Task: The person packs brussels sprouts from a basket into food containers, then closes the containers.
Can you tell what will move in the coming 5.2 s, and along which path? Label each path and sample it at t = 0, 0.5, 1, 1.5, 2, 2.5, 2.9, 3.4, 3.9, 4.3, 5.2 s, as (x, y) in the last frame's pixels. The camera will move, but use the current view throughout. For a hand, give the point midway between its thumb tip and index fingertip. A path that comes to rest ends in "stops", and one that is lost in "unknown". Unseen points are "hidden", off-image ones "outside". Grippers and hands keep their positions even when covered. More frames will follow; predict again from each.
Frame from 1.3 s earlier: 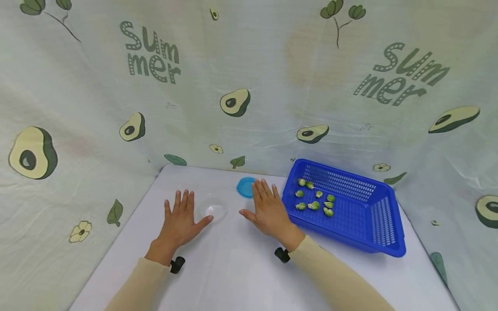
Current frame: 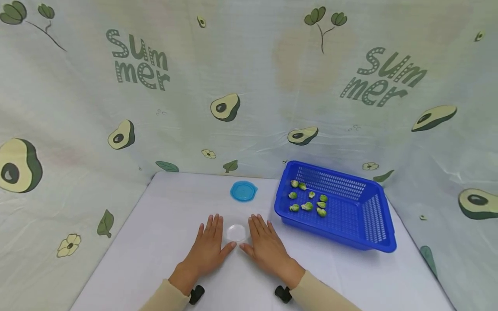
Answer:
clear plastic food container: (236, 231) (259, 243) (256, 242) (251, 242) stops
left hand: (227, 233) (251, 244) (246, 243) (237, 235) stops
right hand: (246, 235) (271, 250) (269, 249) (263, 248) unknown

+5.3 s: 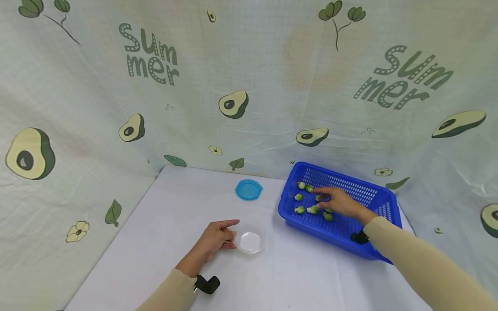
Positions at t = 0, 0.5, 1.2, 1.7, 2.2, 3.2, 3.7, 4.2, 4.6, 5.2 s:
brussels sprout: (313, 210) (313, 209) (314, 204) (316, 192) (318, 187) (310, 185) (292, 195) (276, 204) (265, 211) (253, 225)
right hand: (318, 201) (315, 206) (315, 202) (319, 193) (322, 188) (316, 187) (298, 196) (281, 207) (269, 214) (255, 229)

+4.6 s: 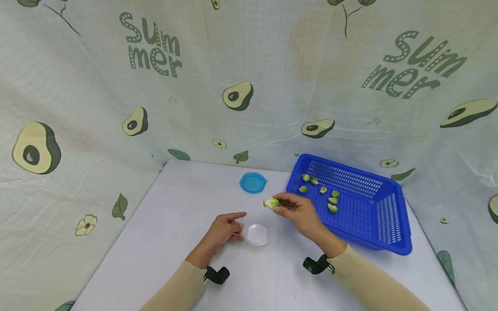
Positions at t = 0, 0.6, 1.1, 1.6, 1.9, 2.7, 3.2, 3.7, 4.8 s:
brussels sprout: (272, 203) (260, 217) (257, 220) (254, 221) (254, 222) (264, 233) stops
right hand: (276, 206) (261, 221) (258, 223) (256, 225) (256, 225) (256, 225) (257, 222) (258, 220) (310, 182)

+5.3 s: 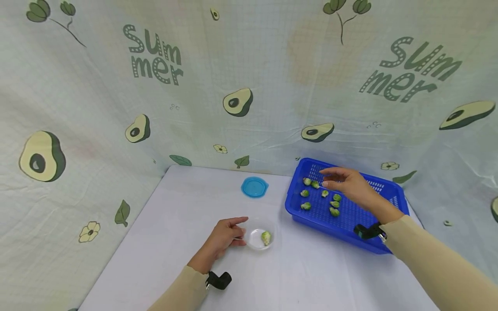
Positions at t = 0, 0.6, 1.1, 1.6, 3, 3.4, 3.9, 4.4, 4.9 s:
brussels sprout: (306, 206) (306, 206) (306, 206) (306, 205) (311, 191) (315, 185) (315, 183) (312, 184) (304, 191)
right hand: (325, 179) (315, 189) (310, 197) (307, 203) (315, 194) (318, 187) (320, 183) (317, 185) (311, 193)

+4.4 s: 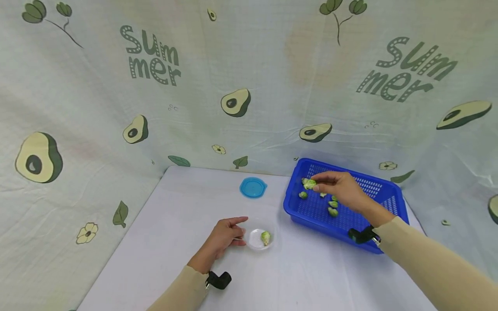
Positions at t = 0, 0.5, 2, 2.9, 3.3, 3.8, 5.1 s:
brussels sprout: (310, 184) (303, 191) (261, 225) (260, 224) (260, 224) (252, 242) (252, 242)
right hand: (316, 185) (309, 192) (264, 229) (262, 228) (262, 228) (263, 228) (276, 209)

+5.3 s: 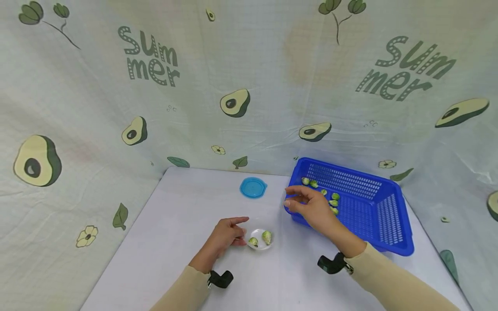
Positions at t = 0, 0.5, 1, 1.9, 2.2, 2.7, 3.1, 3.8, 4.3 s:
brussels sprout: (303, 194) (303, 194) (303, 194) (303, 194) (303, 194) (303, 194) (303, 194) (303, 187) (306, 181)
right hand: (288, 199) (309, 179) (312, 177) (307, 188) (306, 190) (305, 194) (304, 195) (307, 190) (311, 183)

